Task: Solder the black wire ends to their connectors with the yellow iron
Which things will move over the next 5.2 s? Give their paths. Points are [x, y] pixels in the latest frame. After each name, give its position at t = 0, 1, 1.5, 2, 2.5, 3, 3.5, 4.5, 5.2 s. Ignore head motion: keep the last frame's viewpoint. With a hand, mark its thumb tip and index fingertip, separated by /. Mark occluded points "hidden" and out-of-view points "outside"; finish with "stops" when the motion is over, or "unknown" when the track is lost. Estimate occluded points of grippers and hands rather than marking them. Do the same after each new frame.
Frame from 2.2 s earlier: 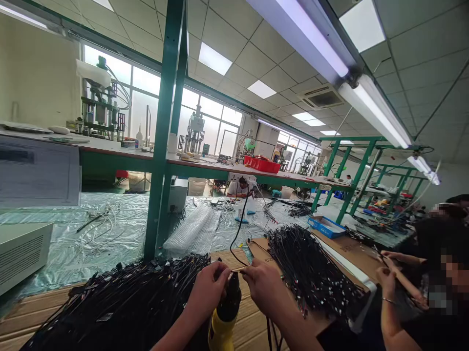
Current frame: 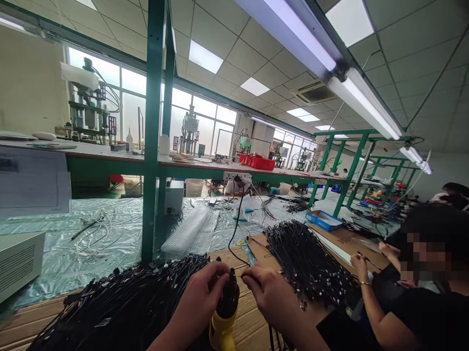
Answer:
black cable with yellow wire end: [243, 277] [236, 266] [235, 269] [235, 268] [234, 267] [236, 267] [235, 268] [258, 317] outside
left hand: [229, 275]/[230, 280] [223, 268]/[228, 272] [222, 269]/[227, 273] [222, 270]/[227, 274] [220, 269]/[225, 274] [220, 269]/[226, 274] [221, 270]/[227, 275] [243, 309]/[245, 314] outside
right hand: [246, 277]/[240, 283] [240, 268]/[237, 275] [240, 268]/[236, 276] [240, 268]/[237, 277] [239, 270]/[235, 279] [241, 269]/[236, 277] [242, 269]/[238, 279] [262, 323]/[255, 329] outside

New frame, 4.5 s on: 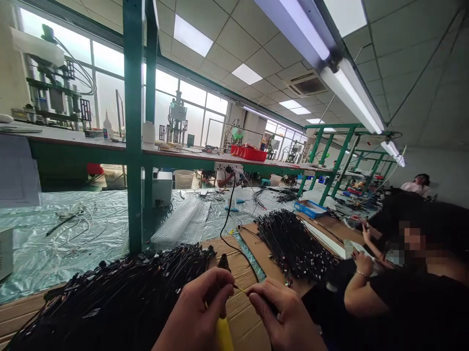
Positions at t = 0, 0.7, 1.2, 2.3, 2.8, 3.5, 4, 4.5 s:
black cable with yellow wire end: [248, 293] outside outside [284, 342] [271, 332] [250, 318] [243, 316] [245, 317]
left hand: [235, 287]/[237, 291] outside [299, 320]/[294, 334] [276, 305]/[273, 322] [256, 306]/[257, 321] [236, 299]/[241, 313] [239, 304]/[238, 318] [240, 303]/[239, 316]
right hand: [253, 298]/[246, 304] outside outside [288, 341]/outside unknown

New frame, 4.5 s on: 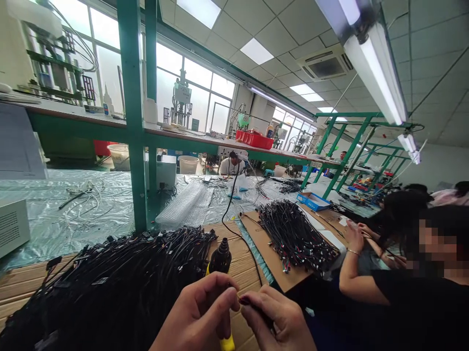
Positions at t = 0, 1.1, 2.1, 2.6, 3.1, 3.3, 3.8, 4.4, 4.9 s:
black cable with yellow wire end: [244, 301] [240, 289] [230, 234] [226, 235] [226, 236] [225, 238] [224, 239] [225, 238] [222, 242]
left hand: [239, 288]/[238, 300] [231, 271]/[233, 293] [188, 294]/[182, 279] stops
right hand: [244, 311]/[235, 312] [240, 297]/[231, 301] [231, 236]/[225, 237] [228, 239]/[223, 240] [228, 239]/[222, 240] [227, 240]/[221, 241] [227, 241]/[221, 242] [228, 241]/[222, 243] [222, 242]/[222, 255]

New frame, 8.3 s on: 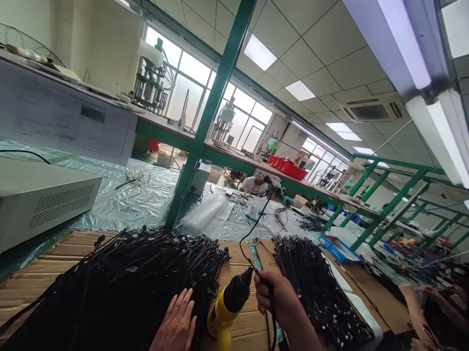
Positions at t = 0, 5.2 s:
black cable with yellow wire end: [259, 277] outside
left hand: [195, 318]/[197, 301] outside
right hand: [260, 273]/[257, 284] outside

